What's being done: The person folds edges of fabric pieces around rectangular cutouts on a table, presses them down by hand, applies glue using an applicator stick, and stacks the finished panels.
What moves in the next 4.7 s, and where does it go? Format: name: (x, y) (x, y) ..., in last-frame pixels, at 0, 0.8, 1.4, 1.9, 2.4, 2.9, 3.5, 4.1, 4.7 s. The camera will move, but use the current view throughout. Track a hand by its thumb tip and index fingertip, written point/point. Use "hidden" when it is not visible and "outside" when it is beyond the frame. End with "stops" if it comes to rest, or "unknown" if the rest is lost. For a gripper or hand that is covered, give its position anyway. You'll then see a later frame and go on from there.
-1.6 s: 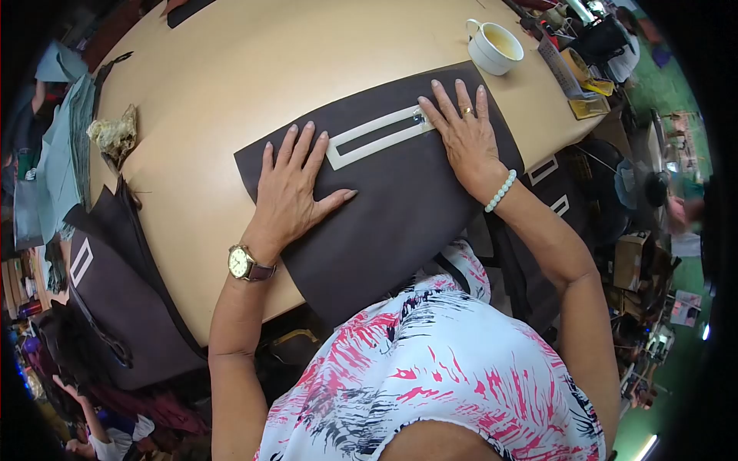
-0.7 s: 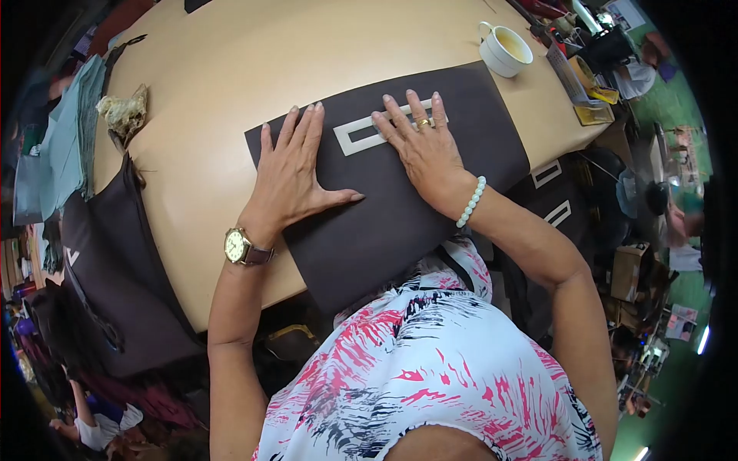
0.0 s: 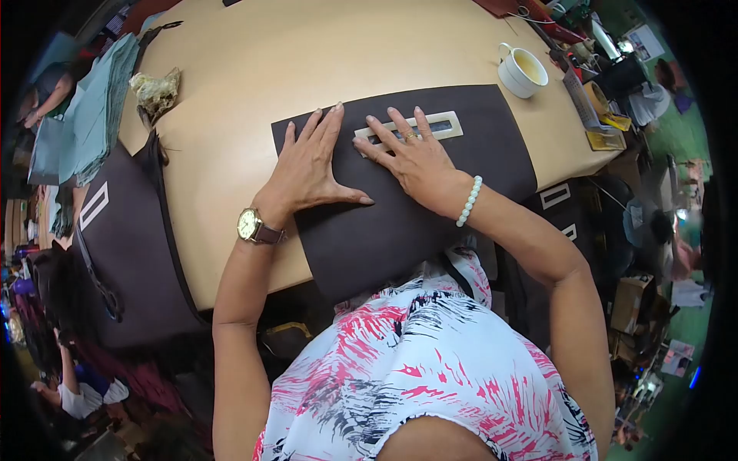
dark brown fabric panel with rectangular cutout: (398, 196) (422, 175) (451, 167) (361, 125) outside (394, 115) (392, 112) (369, 86) (368, 88)
left hand: (363, 200)/(335, 109) (340, 242)/(295, 226) (287, 212)/(294, 222) (203, 45)/(195, 36) (144, 52)/(127, 31) (294, 209)/(289, 184) (281, 81)/(282, 64) (259, 55)/(255, 41) (260, 63)/(255, 54)
right hand: (391, 165)/(359, 139) (518, 165)/(512, 140) (539, 164)/(555, 137) outside outside (521, 144)/(528, 110) (477, 47)/(505, 13) (436, 21)/outside (433, 20)/outside

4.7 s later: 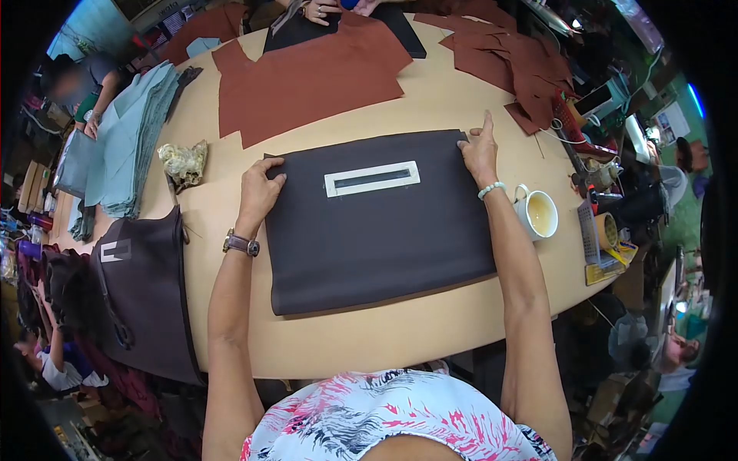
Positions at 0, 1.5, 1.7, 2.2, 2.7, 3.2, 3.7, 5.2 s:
dark brown fabric panel with rectangular cutout: (378, 221) (386, 243) (390, 241) (397, 245) (406, 240) (423, 241) (400, 233) (408, 238)
left hand: (282, 174)/(279, 160) (399, 339)/(390, 294) (384, 345)/(374, 296) (300, 332)/(287, 310) (450, 294)/(463, 274) (448, 159)/(448, 152) (390, 265)/(408, 237) (389, 157)/(395, 140)
right hand: (461, 142)/(487, 112) (400, 326)/(429, 281) (471, 287)/(506, 259) (494, 288)/(518, 254) (496, 279)/(523, 247) (501, 279)/(525, 247) (481, 260)/(525, 235) (489, 288)/(526, 260)

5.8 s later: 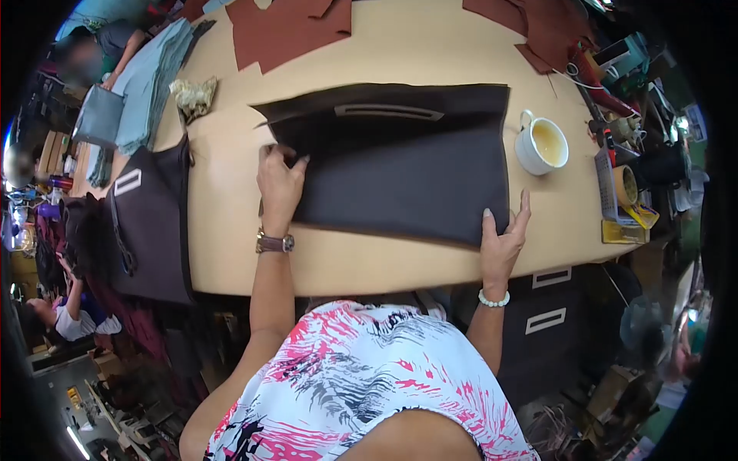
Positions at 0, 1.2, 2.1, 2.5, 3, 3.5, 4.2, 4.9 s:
dark brown fabric panel with rectangular cutout: (392, 171) (351, 179) (528, 273) (518, 418) (507, 385) (515, 374) (457, 402) (457, 402)
dark brown fabric panel with rectangular cutout: (150, 225) (150, 225) (150, 225) (150, 225) (150, 225) (150, 225) (150, 225) (139, 240)
left hand: (305, 159)/(290, 156) (255, 143)/(254, 129) (309, 152)/(316, 115) (505, 393)/(517, 401) (481, 375)/(489, 365) (477, 361)/(482, 351) (210, 184)/(195, 169) (152, 199)/(154, 200)
right hand: (491, 213)/(525, 190) (455, 117)/(491, 97) (569, 213)/(599, 198) (566, 438)/(579, 433) (582, 349)/(593, 338) (579, 331)/(600, 333) (372, 199)/(381, 157) (210, 208)/(201, 163)

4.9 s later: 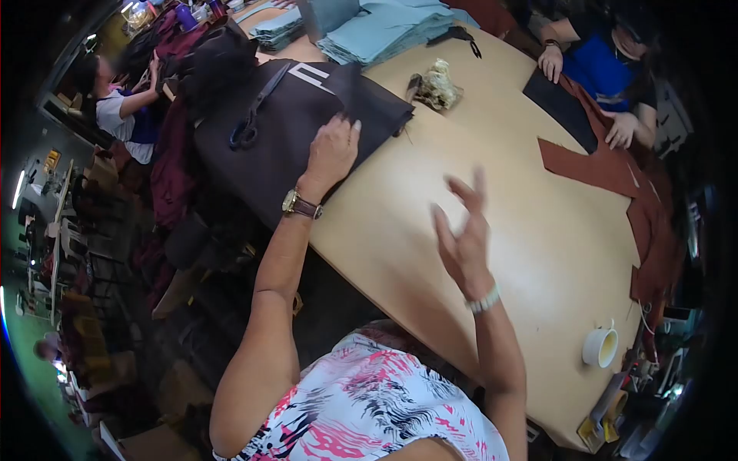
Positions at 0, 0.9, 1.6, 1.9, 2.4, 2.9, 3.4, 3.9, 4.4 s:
dark brown fabric panel with rectangular cutout: (294, 138) (295, 141) (452, 273) (498, 312) (511, 336) (504, 332) (496, 331) (490, 326) (496, 325)
left hand: (357, 127)/(350, 128) (265, 102)/(262, 87) (427, 130)/(430, 108) (479, 297)/(504, 266) (496, 313)/(520, 288) (490, 301)/(516, 280) (480, 304)/(512, 277) stops
right hand: (434, 211)/(466, 175) (352, 129)/(389, 103) (555, 307)/(580, 308) (564, 341)/(598, 338) (573, 374)/(603, 374) (594, 343)/(603, 351) (590, 374)/(594, 358) (515, 354)/(531, 323) (534, 354)/(543, 324)

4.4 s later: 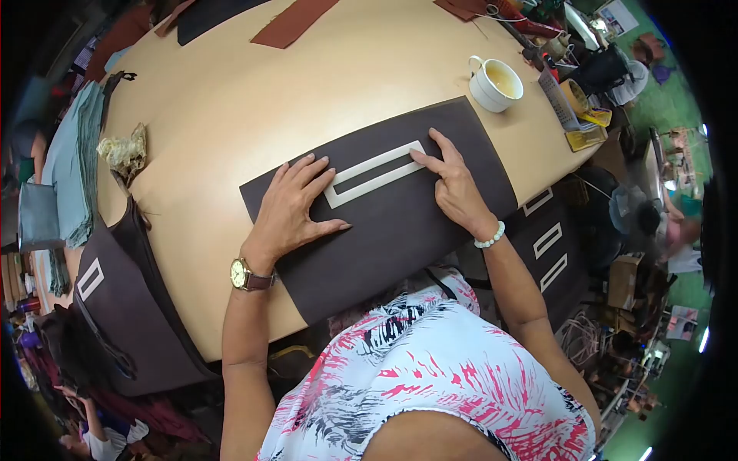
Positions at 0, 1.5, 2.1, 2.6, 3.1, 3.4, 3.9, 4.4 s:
dark brown fabric panel with rectangular cutout: (378, 213) (378, 215) (378, 223) (379, 225) (396, 212) (405, 212) outside (305, 94)
left hand: (342, 225)/(330, 171) (342, 225)/(331, 169) (338, 238)/(311, 141) (334, 239)/(309, 151) (312, 285)/(303, 286) (186, 199)/(174, 173) unknown
right hand: (444, 177)/(414, 150) (412, 185)/(394, 147) (348, 212)/(328, 173) (432, 182)/(413, 141) (506, 189)/(522, 160) (538, 102)/(542, 62) unknown

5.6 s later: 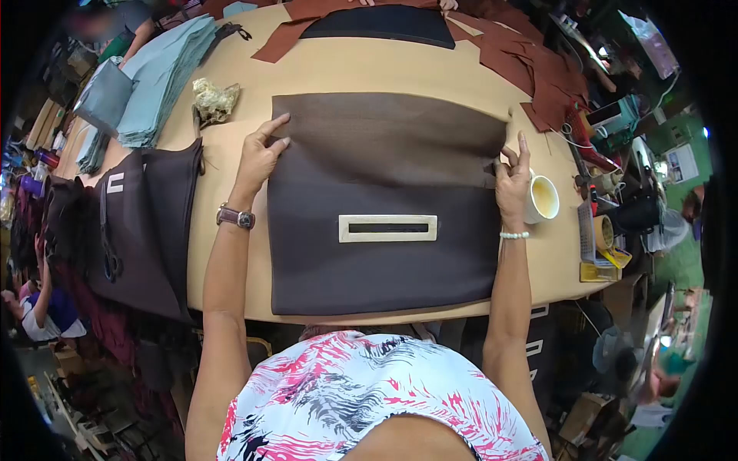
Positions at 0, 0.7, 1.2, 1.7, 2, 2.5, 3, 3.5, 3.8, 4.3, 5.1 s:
dark brown fabric panel with rectangular cutout: (386, 207) (387, 224) (386, 235) (386, 208) (383, 193) (380, 185) (369, 181) (378, 189) (386, 194) (380, 197) (376, 196)
left hand: (287, 141)/(290, 121) (344, 198)/(335, 181) (343, 202)/(333, 192) (340, 144)/(327, 146) (332, 131)/(323, 130) (329, 117)/(322, 118) (350, 205)/(344, 168) (356, 248)/(352, 206) (362, 259)/(352, 208) (434, 273)/(438, 228) (294, 226)/(265, 211)
right hand: (495, 158)/(517, 131) (451, 198)/(447, 155) (470, 188)/(467, 164) (470, 167)/(470, 138) (461, 137)/(468, 104) (453, 120)/(474, 94) (452, 135)/(480, 108) (371, 274)/(384, 227) (395, 281)/(415, 240) (490, 246)/(511, 223) (466, 162)/(504, 140)

